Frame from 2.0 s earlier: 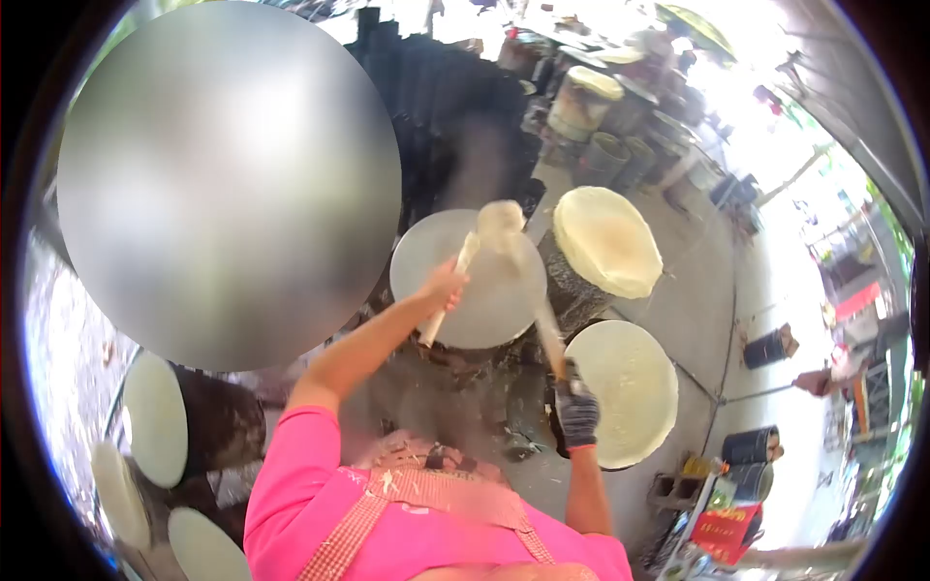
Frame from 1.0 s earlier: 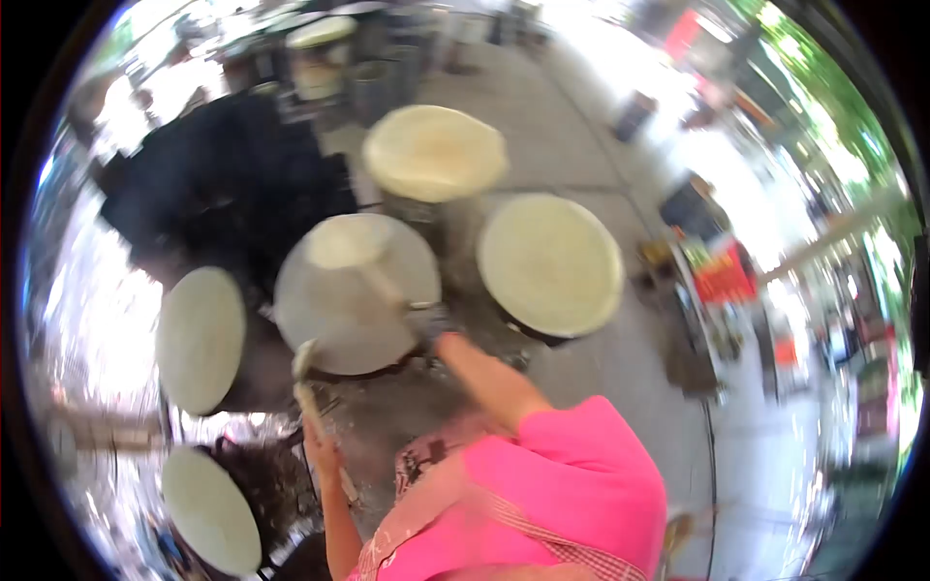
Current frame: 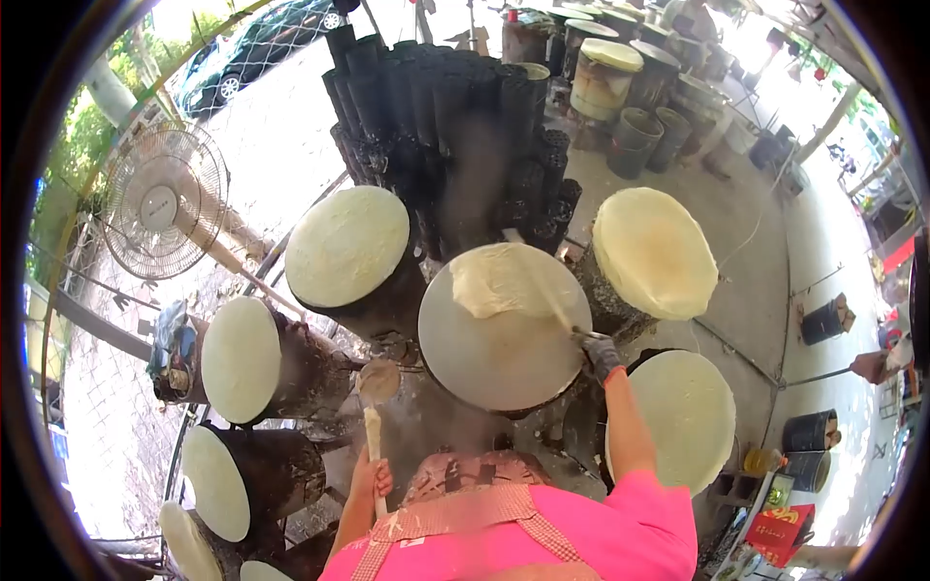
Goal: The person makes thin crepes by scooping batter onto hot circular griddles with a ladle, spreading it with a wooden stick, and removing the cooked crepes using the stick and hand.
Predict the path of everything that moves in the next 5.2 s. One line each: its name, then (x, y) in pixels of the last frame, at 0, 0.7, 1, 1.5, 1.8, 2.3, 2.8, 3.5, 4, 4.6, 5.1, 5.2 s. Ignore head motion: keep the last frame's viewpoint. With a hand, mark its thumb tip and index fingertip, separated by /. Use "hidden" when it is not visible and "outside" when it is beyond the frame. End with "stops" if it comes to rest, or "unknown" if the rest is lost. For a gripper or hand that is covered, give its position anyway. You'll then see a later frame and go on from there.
metal ladle with pale handle: (373, 418) (369, 448) (367, 457) (368, 474) (355, 484) (334, 492) (323, 518) (386, 493) (383, 497) (347, 482) (403, 395) (417, 386)
flat wooden spreading stick: (543, 288) (531, 308) (494, 352) (501, 343) (511, 379) (442, 404) (491, 416) (501, 413) (506, 343) (595, 342) (543, 379) (587, 381)
left hand: (385, 463)/(377, 440) (387, 485)/(377, 470) (385, 493)/(376, 478) (386, 507)/(377, 494) (370, 520)/(360, 500) (335, 521)/(335, 524) (323, 554)/(330, 533) (376, 523)/(386, 509) (374, 525)/(380, 519) (344, 509)/(354, 501) (398, 413)/(397, 421) (420, 407)/(419, 412)
right hand: (577, 331)/(575, 339) (568, 321)/(563, 323) (565, 358)/(558, 351) (573, 347)/(567, 345) (595, 383)/(597, 387) (481, 473)/(488, 474) (505, 468)/(511, 463) (539, 464)/(544, 461) (538, 395)/(541, 400) (586, 398)/(587, 399) (569, 436)/(579, 438) (576, 445)/(582, 449)

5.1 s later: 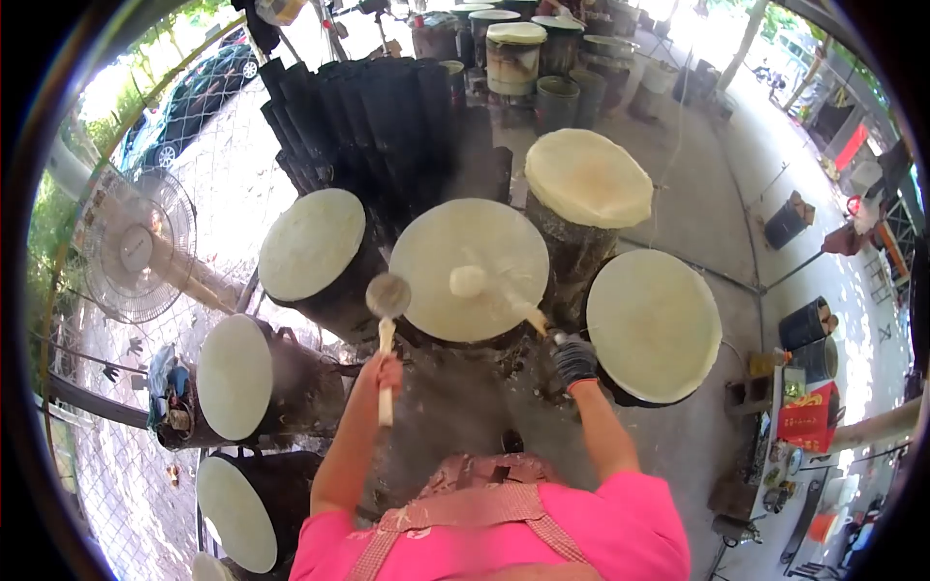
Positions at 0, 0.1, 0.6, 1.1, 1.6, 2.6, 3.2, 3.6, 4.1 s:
metal ladle with pale handle: (387, 331) (397, 316) (393, 378) (440, 442) (412, 438) (500, 483) (506, 494) (455, 502) (514, 470)
flat wooden spreading stick: (511, 295) (552, 285) (454, 338) (509, 372) (479, 353) (584, 429) (619, 373) (630, 203) hidden
thin round crepe: (654, 327) (654, 327) (654, 327) (654, 327) (654, 327) (654, 327) (655, 310) (675, 242) (618, 120)
left hand: (386, 351)/(386, 358) (404, 337)/(405, 342) (390, 399)/(396, 407) (436, 454)/(440, 464) (415, 443)/(418, 450) (493, 498)/(512, 486) (503, 516)/(516, 501) (452, 519)/(464, 517) (512, 479)/(533, 467)
right hand: (554, 342)/(564, 343) (563, 349)/(571, 353) (509, 412)/(514, 390) (565, 432)/(574, 418) (525, 375)/(528, 364) (657, 431)/(659, 423) (703, 347)/(701, 341) (725, 221)/(726, 214) (699, 111)/(697, 113)

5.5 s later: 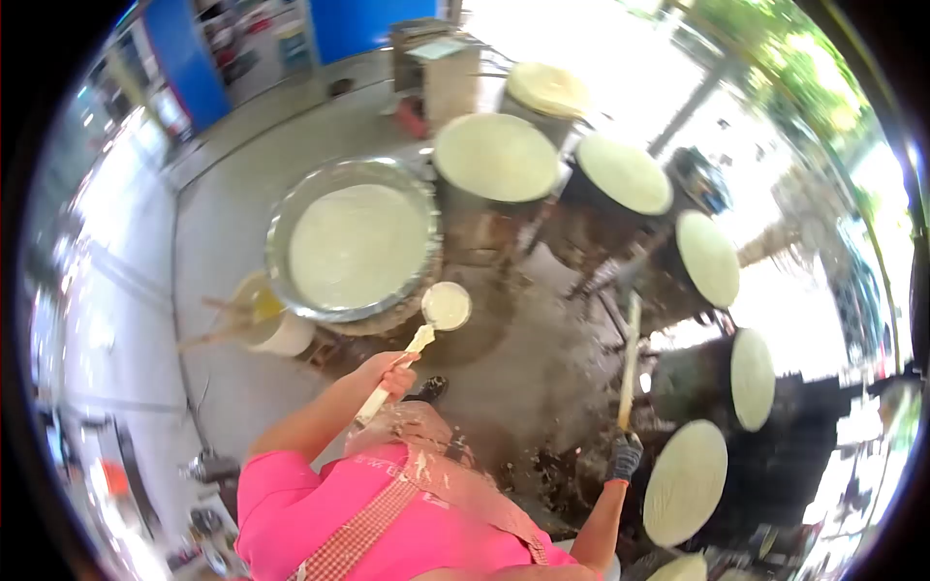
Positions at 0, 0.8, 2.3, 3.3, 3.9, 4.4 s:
metal ladle with pale handle: (421, 340) (314, 280) (561, 522) outside (785, 568) outside
flat wooden spreading stick: (631, 363) (365, 295) (488, 558) outside outside outside
left hand: (412, 353)/(411, 360) (314, 283)/(319, 285) (544, 506)/(545, 522) outside outside outside
right hand: (616, 434)/(615, 436) (393, 320)/(413, 320) outside outside outside outside

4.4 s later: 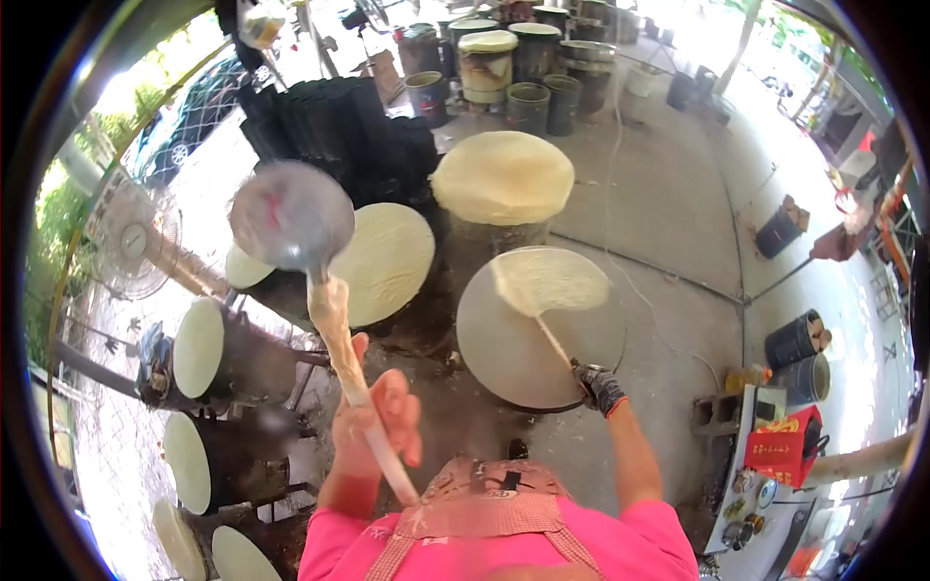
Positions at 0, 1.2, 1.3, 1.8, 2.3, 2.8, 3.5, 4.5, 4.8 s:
metal ladle with pale handle: (328, 302) (398, 466) (396, 472) (396, 482) (395, 490) (359, 476) (365, 516) (388, 481) (406, 470)
flat wooden spreading stick: (535, 315) (528, 342) (540, 333) (519, 298) (508, 304) (595, 402) (525, 425) (567, 383) (594, 364)
left hand: (358, 416)/(357, 342) (403, 494)/(408, 482) (402, 497)/(407, 486) (406, 508)/(408, 499) (403, 517)/(406, 507) (355, 507)/(362, 490) (396, 520)/(402, 515) (381, 513)/(386, 496) (399, 496)/(392, 502)
right hand: (582, 364)/(585, 374) (592, 355)/(596, 360) (600, 339)/(603, 345) (586, 322)/(583, 325) (587, 327)/(588, 330) (613, 485)/(619, 471) (515, 476)/(529, 472) (557, 438)/(573, 441) (585, 431)/(591, 427)

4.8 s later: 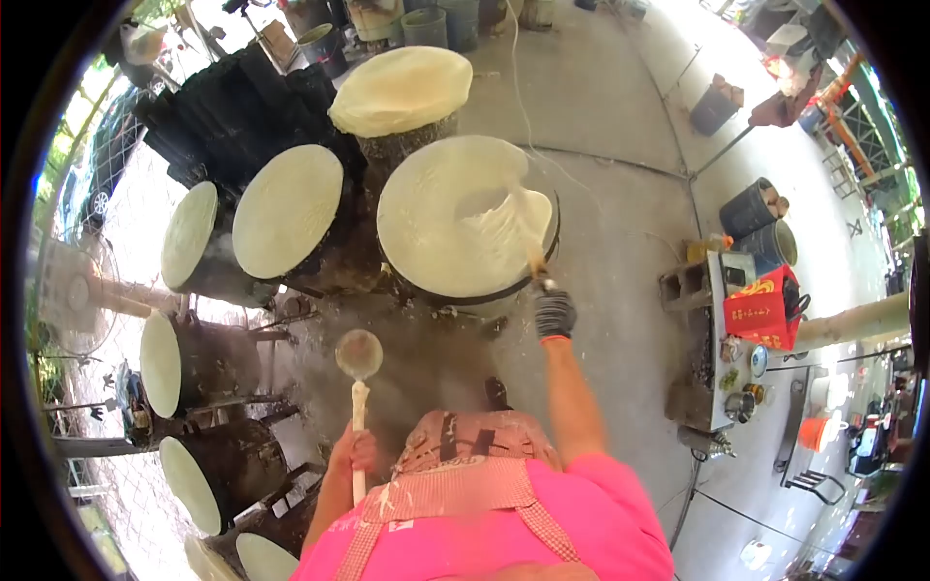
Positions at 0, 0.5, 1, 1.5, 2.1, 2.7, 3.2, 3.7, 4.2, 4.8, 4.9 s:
metal ladle with pale handle: (359, 395) (358, 396) (322, 404) (334, 366) (417, 276) (277, 370) (267, 426) (300, 524) (306, 537) (328, 555) (328, 559)
flat wooden spreading stick: (527, 232) (538, 164) (481, 249) (494, 243) (481, 292) (349, 287) (398, 295) (224, 439) (225, 504) (224, 518) (220, 543)
left hand: (360, 426)/(355, 435) (366, 439)/(365, 421) (323, 430)/(327, 431) (333, 390)/(334, 395) (423, 302)/(418, 301) (282, 391)/(287, 379) (275, 444)/(278, 432) (307, 524)/(311, 523) (311, 533)/(308, 531) (334, 551)/(329, 548) (332, 555)/(326, 551)
right hand: (537, 306)/(544, 301) (551, 213)/(551, 219) (509, 310)/(511, 310) (539, 272)/(539, 262) (505, 350)/(515, 353) (404, 349)/(414, 335) (446, 378)/(449, 381) (258, 424)/(261, 417) (222, 467)/(218, 458) (231, 486)/(229, 477) (232, 513)/(232, 507)

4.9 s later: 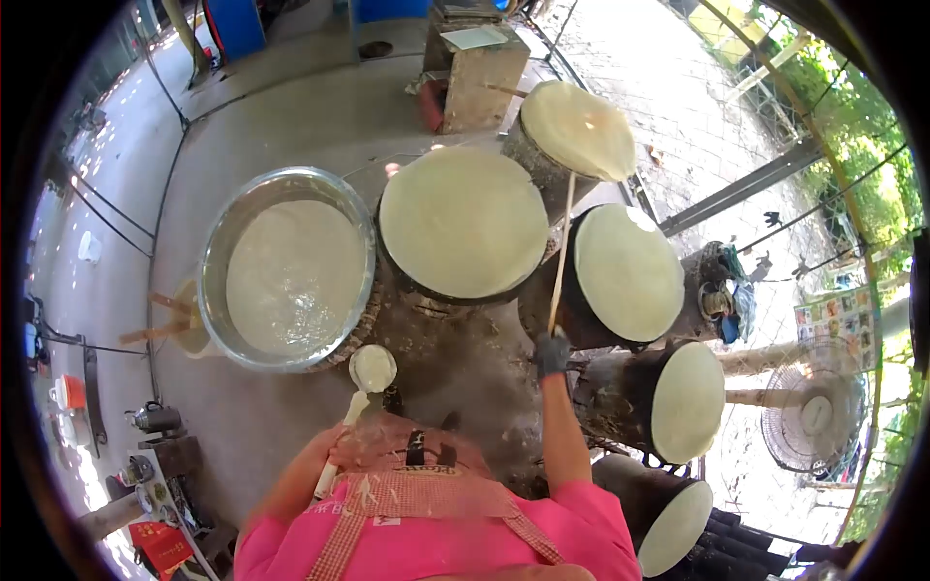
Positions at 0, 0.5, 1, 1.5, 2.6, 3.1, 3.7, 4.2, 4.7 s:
metal ladle with pale handle: (357, 404) (330, 407) (324, 398) (308, 391) (451, 307) (379, 317) (263, 326) (116, 261) (148, 281)
flat wooden spreading stick: (562, 254) (528, 202) (553, 235) (368, 272) (657, 147) (619, 111) (298, 284) (239, 217) (286, 275)
thin round crepe: (464, 222) (456, 219) (452, 220) (450, 210) (580, 130) stops
left hand: (350, 422)/(359, 425) (329, 428)/(336, 423) (320, 418)/(325, 416) (307, 409)/(312, 414) (451, 335)/(464, 324) (380, 345)/(396, 335) (270, 329)/(271, 331) (125, 284)/(127, 288) (149, 305)/(153, 303)
right hand: (542, 332)/(544, 337) (502, 260)/(532, 246) (514, 287)/(532, 280) (450, 273)/(449, 264) (623, 163)/(620, 167) (613, 151)/(613, 162) (342, 276)/(357, 274) (305, 257)/(314, 236) (329, 293)/(327, 288)

